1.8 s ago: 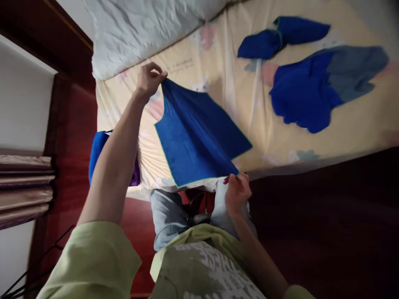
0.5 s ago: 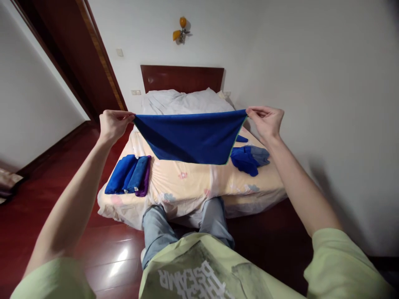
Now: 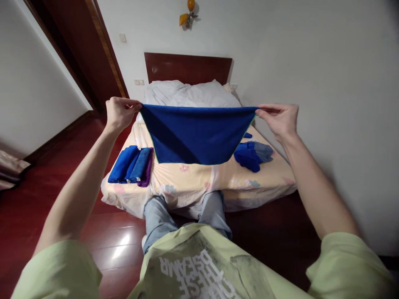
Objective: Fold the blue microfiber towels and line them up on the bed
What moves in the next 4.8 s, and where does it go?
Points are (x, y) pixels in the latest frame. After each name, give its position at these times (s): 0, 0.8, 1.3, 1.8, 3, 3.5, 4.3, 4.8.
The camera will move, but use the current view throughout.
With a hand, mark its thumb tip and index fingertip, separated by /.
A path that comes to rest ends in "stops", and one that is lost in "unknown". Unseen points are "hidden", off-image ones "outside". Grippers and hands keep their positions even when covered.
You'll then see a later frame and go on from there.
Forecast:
blue towel with green trim: (196, 133) (197, 138) (194, 157) (198, 151) (194, 169) (195, 128) (190, 163) (190, 163)
left hand: (140, 106)/(140, 103) (139, 115)/(141, 113) (143, 136)/(144, 136) (149, 140)/(149, 140) (150, 155)/(150, 156) (159, 117)/(160, 119) (161, 181)/(164, 180) (179, 182)/(181, 182)
right hand: (255, 111)/(257, 106) (257, 122)/(256, 118) (246, 138)/(246, 134) (244, 143)/(244, 139) (238, 155)/(239, 154) (231, 124)/(231, 123) (219, 180)/(215, 181) (216, 166)/(215, 166)

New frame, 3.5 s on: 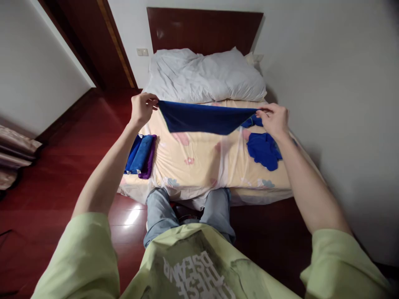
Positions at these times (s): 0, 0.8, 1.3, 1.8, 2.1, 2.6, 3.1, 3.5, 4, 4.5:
blue towel with green trim: (204, 117) (195, 156) (196, 156) (194, 157) (194, 157) (194, 157) (195, 157) stops
left hand: (159, 101)/(160, 105) (163, 174)/(167, 173) (183, 177)/(185, 177) (224, 172)/(225, 171) (222, 172)/(223, 171) (222, 168)/(220, 168) (224, 168)/(224, 170) (205, 157)/(205, 157) (176, 140)/(176, 140) (188, 146)/(187, 142)
right hand: (253, 114)/(253, 112) (227, 177)/(222, 177) (225, 161)/(223, 161) (217, 144)/(216, 143) (216, 143)/(216, 143) (218, 142)/(218, 142) (220, 142)/(220, 142) (218, 142)/(217, 142) (212, 148)/(211, 143) (211, 148)/(213, 143)

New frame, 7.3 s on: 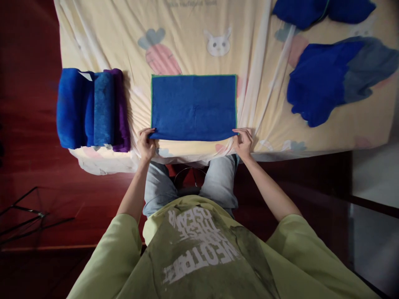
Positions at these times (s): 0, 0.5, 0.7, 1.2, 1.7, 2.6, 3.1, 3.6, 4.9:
blue towel with green trim: (194, 108) (194, 110) (193, 111) (193, 110) (194, 109) (194, 110) (194, 110) (194, 111) (194, 120)
left hand: (152, 139)/(155, 132) (148, 133)/(149, 138) (147, 133)/(150, 138) (150, 132)/(151, 134) (151, 132)/(152, 135) (152, 134)/(154, 134) (159, 139)/(159, 134) (158, 139)/(159, 132) (150, 134)/(149, 134)
right hand: (235, 136)/(232, 133) (241, 131)/(240, 133) (241, 129)/(239, 131) (239, 126)/(237, 128) (239, 126)/(237, 128) (239, 130)/(234, 130) (235, 137)/(232, 129) (236, 133)/(233, 126) (238, 129)/(237, 128)

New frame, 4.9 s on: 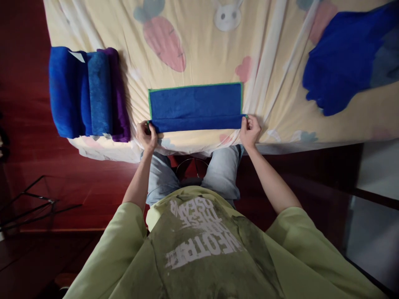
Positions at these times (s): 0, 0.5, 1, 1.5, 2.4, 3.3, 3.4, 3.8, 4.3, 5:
left hand: (149, 123)/(149, 123) (152, 126)/(151, 125) (161, 130)/(160, 125) (159, 129)/(158, 123) (150, 123)/(147, 122) (154, 125)/(153, 124) (155, 125)/(155, 125) (163, 130)/(160, 122) (159, 124)/(156, 119) (152, 105)/(147, 104)
right hand: (244, 118)/(243, 117) (242, 119)/(243, 118) (238, 127)/(235, 120) (238, 125)/(237, 116) (243, 118)/(240, 122) (241, 122)/(236, 121) (241, 123)/(234, 120) (235, 128)/(234, 118) (238, 123)/(236, 115) (237, 103)/(239, 104)

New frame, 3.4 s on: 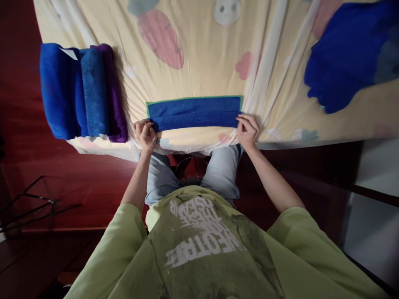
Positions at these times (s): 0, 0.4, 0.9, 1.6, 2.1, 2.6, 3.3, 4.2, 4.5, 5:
blue towel with green trim: (195, 112) (195, 112) (194, 111) (195, 105) (195, 105) (194, 105) (126, 101) (123, 104) stops
plain bright blue towel: (342, 56) (342, 56) (342, 56) (342, 56) (342, 56) (342, 56) (342, 56) (342, 56) (345, 51) outside
left hand: (153, 125)/(153, 125) (161, 129)/(158, 122) (156, 124)/(153, 118) (149, 104)/(144, 103) (155, 112)/(155, 106) (152, 110)/(156, 104) (137, 152)/(143, 143) (191, 144)/(200, 135) (194, 170)/(203, 167) (191, 178)/(193, 172)
right hand: (240, 121)/(234, 119) (234, 127)/(234, 116) (238, 122)/(235, 113) (237, 102)/(239, 102) (232, 107)/(234, 99) (233, 107)/(228, 102) (122, 50)/(118, 50) (249, 83)/(247, 67) (324, 84)/(324, 74) (299, 102)/(286, 92)

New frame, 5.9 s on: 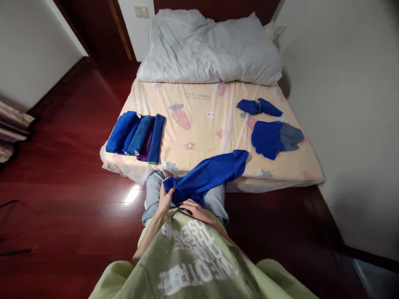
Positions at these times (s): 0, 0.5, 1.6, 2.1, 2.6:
plain bright blue towel: (209, 174) (209, 175) (211, 182) (201, 187) (193, 187)
left hand: (174, 187)/(172, 181) (170, 191)/(172, 190) (174, 200)/(181, 204) (153, 204)/(160, 214) (132, 201)/(135, 210)
right hand: (182, 211)/(176, 211) (179, 204)/(173, 200) (212, 176)/(207, 178) (239, 167)/(233, 165) (258, 163)/(253, 161)

